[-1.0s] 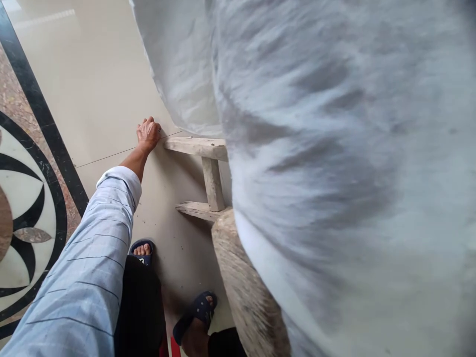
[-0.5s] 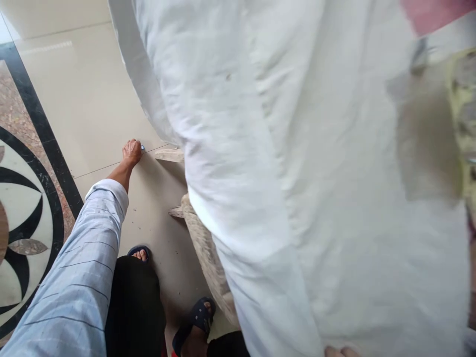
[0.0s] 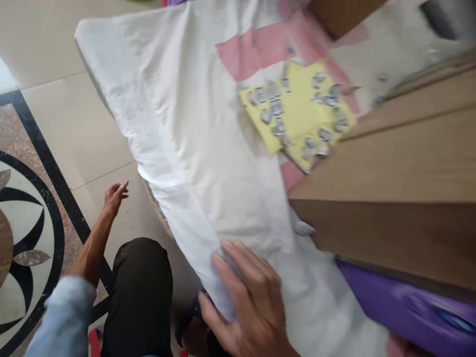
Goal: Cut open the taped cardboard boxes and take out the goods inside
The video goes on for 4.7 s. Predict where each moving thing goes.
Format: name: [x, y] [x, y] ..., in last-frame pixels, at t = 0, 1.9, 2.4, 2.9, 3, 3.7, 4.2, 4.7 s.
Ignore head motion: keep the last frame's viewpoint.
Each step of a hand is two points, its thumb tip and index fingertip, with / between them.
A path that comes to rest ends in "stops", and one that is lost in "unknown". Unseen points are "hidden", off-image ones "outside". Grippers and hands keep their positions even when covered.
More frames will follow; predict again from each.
small white sticker: [125, 185] [295, 58] [321, 43] hidden hidden hidden hidden hidden
left hand: [125, 179]/[124, 184] [282, 71]/[263, 76] [291, 87]/[276, 86] unknown
right hand: [206, 284]/[204, 257] outside outside outside outside outside unknown

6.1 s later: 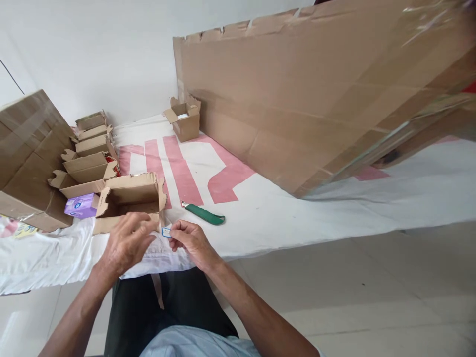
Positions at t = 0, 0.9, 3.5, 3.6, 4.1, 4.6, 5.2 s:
open cardboard box with torn flaps: [130, 203] [130, 203] [142, 206] [143, 206] [146, 204] [140, 206] [147, 211]
small blue-edged label: [166, 232] [156, 255] hidden hidden hidden hidden hidden
small blue-edged label: hidden hidden [124, 209] [126, 209] [130, 208] [133, 213] [135, 218]
left hand: [150, 232]/[156, 223] [147, 257]/[150, 262] [128, 232]/[108, 214] [131, 232]/[112, 213] [132, 223]/[123, 211] [142, 232]/[128, 209] [141, 225]/[136, 217]
right hand: [167, 231]/[171, 235] [151, 248]/[161, 254] [168, 208]/[167, 204] [172, 208]/[170, 202] [179, 203]/[174, 199] unknown

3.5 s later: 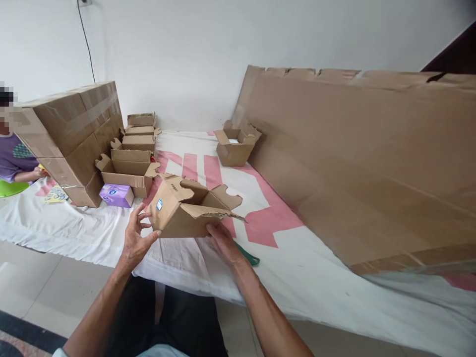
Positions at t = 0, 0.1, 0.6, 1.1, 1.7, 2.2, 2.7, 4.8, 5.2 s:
open cardboard box with torn flaps: [187, 210] [189, 211] [192, 210] [197, 212] [209, 219] [214, 225] [216, 225] hidden [186, 218]
small blue-edged label: [159, 205] [161, 207] [165, 207] [173, 213] [175, 220] [178, 221] [180, 220] hidden [168, 226]
left hand: [160, 230]/[144, 204] [164, 231]/[148, 205] [167, 222]/[160, 207] [178, 236]/[167, 207] [179, 228]/[174, 218] [178, 226]/[178, 226] [178, 224]/[179, 228] [65, 204]/[62, 204] [50, 215]/[56, 211]
right hand: [205, 222]/[201, 216] [208, 223]/[205, 216] [218, 221]/[209, 215] unknown

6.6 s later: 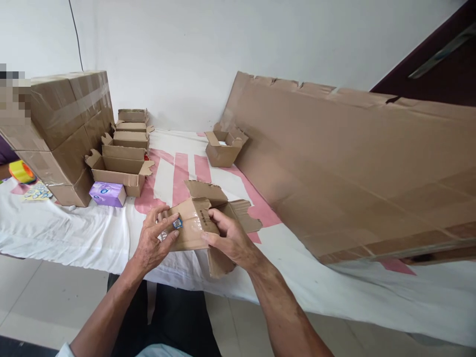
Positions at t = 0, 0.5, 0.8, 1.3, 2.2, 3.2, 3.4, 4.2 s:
open cardboard box with torn flaps: [208, 226] [212, 229] [213, 230] [216, 232] [214, 231] [213, 231] [213, 230] [192, 225]
small blue-edged label: [178, 223] [184, 227] [185, 228] [187, 230] [186, 231] [184, 231] [184, 230] hidden
left hand: [177, 231]/[181, 216] [181, 234]/[186, 223] [182, 235]/[186, 230] [186, 237]/[188, 225] [184, 238]/[188, 231] [185, 223]/[180, 215] [188, 223]/[181, 215] [168, 254]/[154, 209]
right hand: [199, 233]/[196, 221] [204, 236]/[201, 226] [207, 236]/[202, 224] [211, 239]/[205, 227] [209, 238]/[203, 225] [210, 239]/[205, 227] [210, 238]/[205, 225] [163, 226]/[163, 216]

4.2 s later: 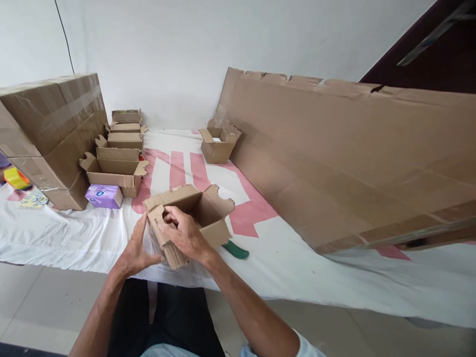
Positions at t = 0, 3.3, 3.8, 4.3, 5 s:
open cardboard box with torn flaps: [187, 223] hidden hidden [185, 183] [173, 180]
left hand: [166, 253]/[150, 209] [118, 192]/[119, 201] unknown

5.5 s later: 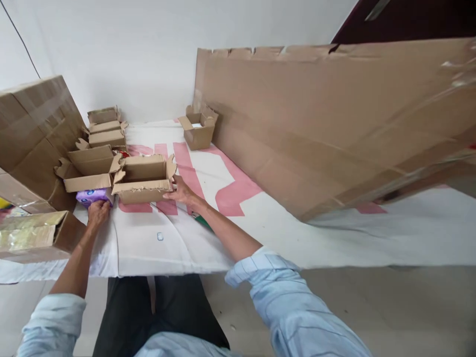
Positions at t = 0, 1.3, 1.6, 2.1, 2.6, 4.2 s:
left hand: [109, 203]/[111, 209] [161, 235]/[163, 240] [161, 227]/[161, 234] [162, 231]/[162, 236] [106, 243]/[108, 248] [12, 229]/[14, 230]

